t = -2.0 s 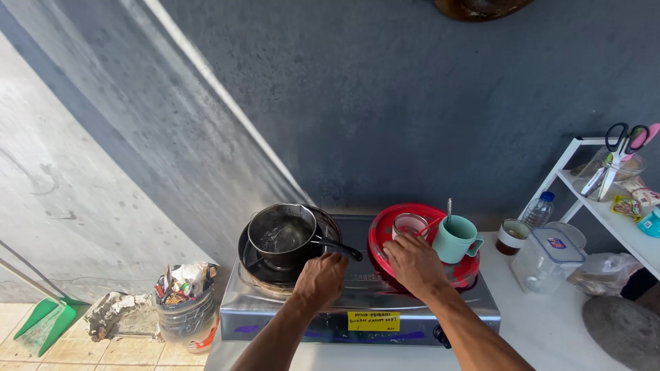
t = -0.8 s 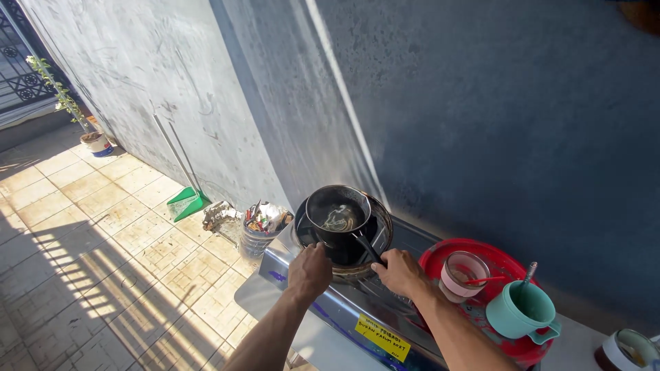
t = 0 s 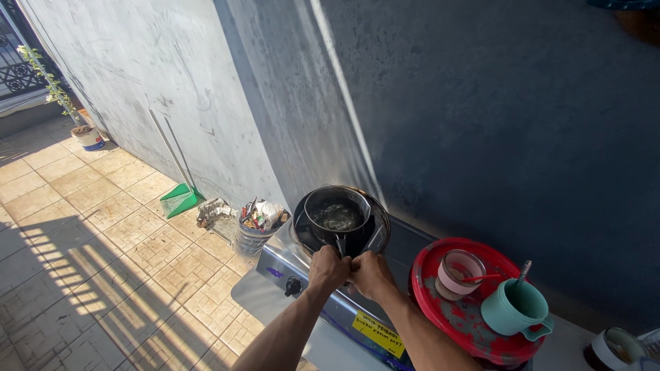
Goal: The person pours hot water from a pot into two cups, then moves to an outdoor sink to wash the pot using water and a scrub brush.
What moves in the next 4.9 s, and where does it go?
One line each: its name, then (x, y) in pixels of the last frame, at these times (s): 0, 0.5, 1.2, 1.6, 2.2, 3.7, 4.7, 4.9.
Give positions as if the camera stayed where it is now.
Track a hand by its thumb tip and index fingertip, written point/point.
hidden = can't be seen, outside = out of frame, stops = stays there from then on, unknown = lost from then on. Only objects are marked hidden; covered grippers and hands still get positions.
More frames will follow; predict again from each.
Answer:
black saucepan: (337, 215) (336, 219) (329, 220) (339, 224) (390, 222) (433, 230) stops
left hand: (349, 257)/(340, 265) (339, 256)/(330, 264) (318, 269)/(320, 276) (323, 269)/(323, 280) (359, 260)/(352, 269) (386, 262)/(376, 265) stops
right hand: (344, 272)/(347, 277) (349, 275)/(351, 278) (403, 260)/(399, 264) (439, 251)/(436, 253) (498, 275)/(500, 270) (496, 286)/(495, 281) (489, 283)/(489, 282) (486, 281)/(485, 276)

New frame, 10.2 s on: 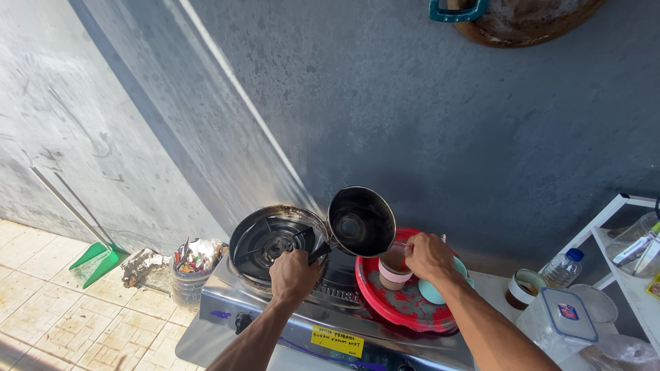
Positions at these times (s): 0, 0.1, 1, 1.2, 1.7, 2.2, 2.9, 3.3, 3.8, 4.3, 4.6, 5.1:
black saucepan: (362, 222) (361, 221) (360, 221) (359, 222) (359, 221) (361, 221) (360, 220) (358, 220) (359, 208) (374, 209) (383, 206) (400, 202)
metal spoon: (443, 238) (443, 238) (443, 238) (443, 238) (443, 238) (443, 238) (443, 238) (443, 238) (443, 238) (443, 238) (467, 269) (475, 280)
left hand: (317, 263)/(309, 268) (317, 263)/(308, 269) (318, 263)/(309, 268) (319, 262)/(308, 268) (316, 261)/(307, 268) (314, 263)/(310, 268) (318, 259)/(308, 267) (318, 260)/(308, 267) (313, 254)/(307, 256) (327, 252)/(319, 254) (333, 249)/(324, 254) (346, 245)/(339, 250)
right hand: (408, 251)/(409, 247) (403, 251)/(403, 249) (405, 247)/(404, 245) (403, 251)/(404, 250) (410, 252)/(409, 249) (406, 248)/(406, 246) (409, 250)/(408, 251) (405, 253)/(408, 254) (416, 241)/(420, 245) (452, 258)/(440, 235) (459, 258)/(452, 244) (464, 260)/(460, 258)

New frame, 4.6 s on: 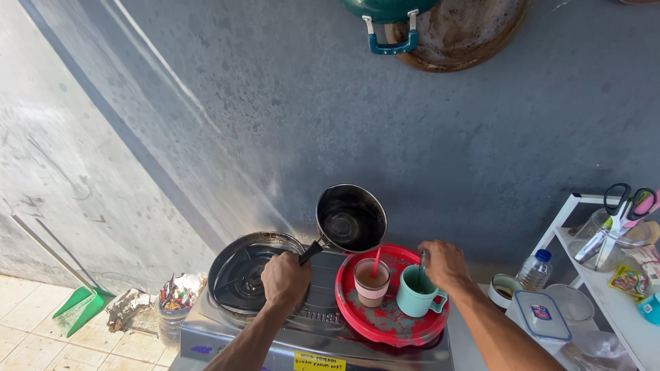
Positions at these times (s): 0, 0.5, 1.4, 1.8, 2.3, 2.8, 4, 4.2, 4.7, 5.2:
black saucepan: (351, 218) (365, 214) (393, 222) (394, 219) (394, 220) (381, 216) (375, 219) stops
metal spoon: (422, 268) (428, 277) (439, 282) (438, 279) (437, 279) (433, 283) (423, 278) (430, 281) stops
left hand: (307, 262)/(300, 268) (319, 257)/(313, 263) (347, 259)/(337, 260) (349, 257)/(339, 258) (348, 257)/(338, 258) (337, 255)/(328, 260) (330, 258)/(321, 263) stops
right hand: (427, 261)/(421, 249) (431, 263)/(428, 261) (441, 268)/(440, 265) (440, 268)/(438, 265) (438, 266)/(436, 263) (435, 269)/(434, 267) (427, 266)/(427, 265) (428, 269)/(432, 266) (425, 271)/(430, 265) (423, 273)/(428, 269)

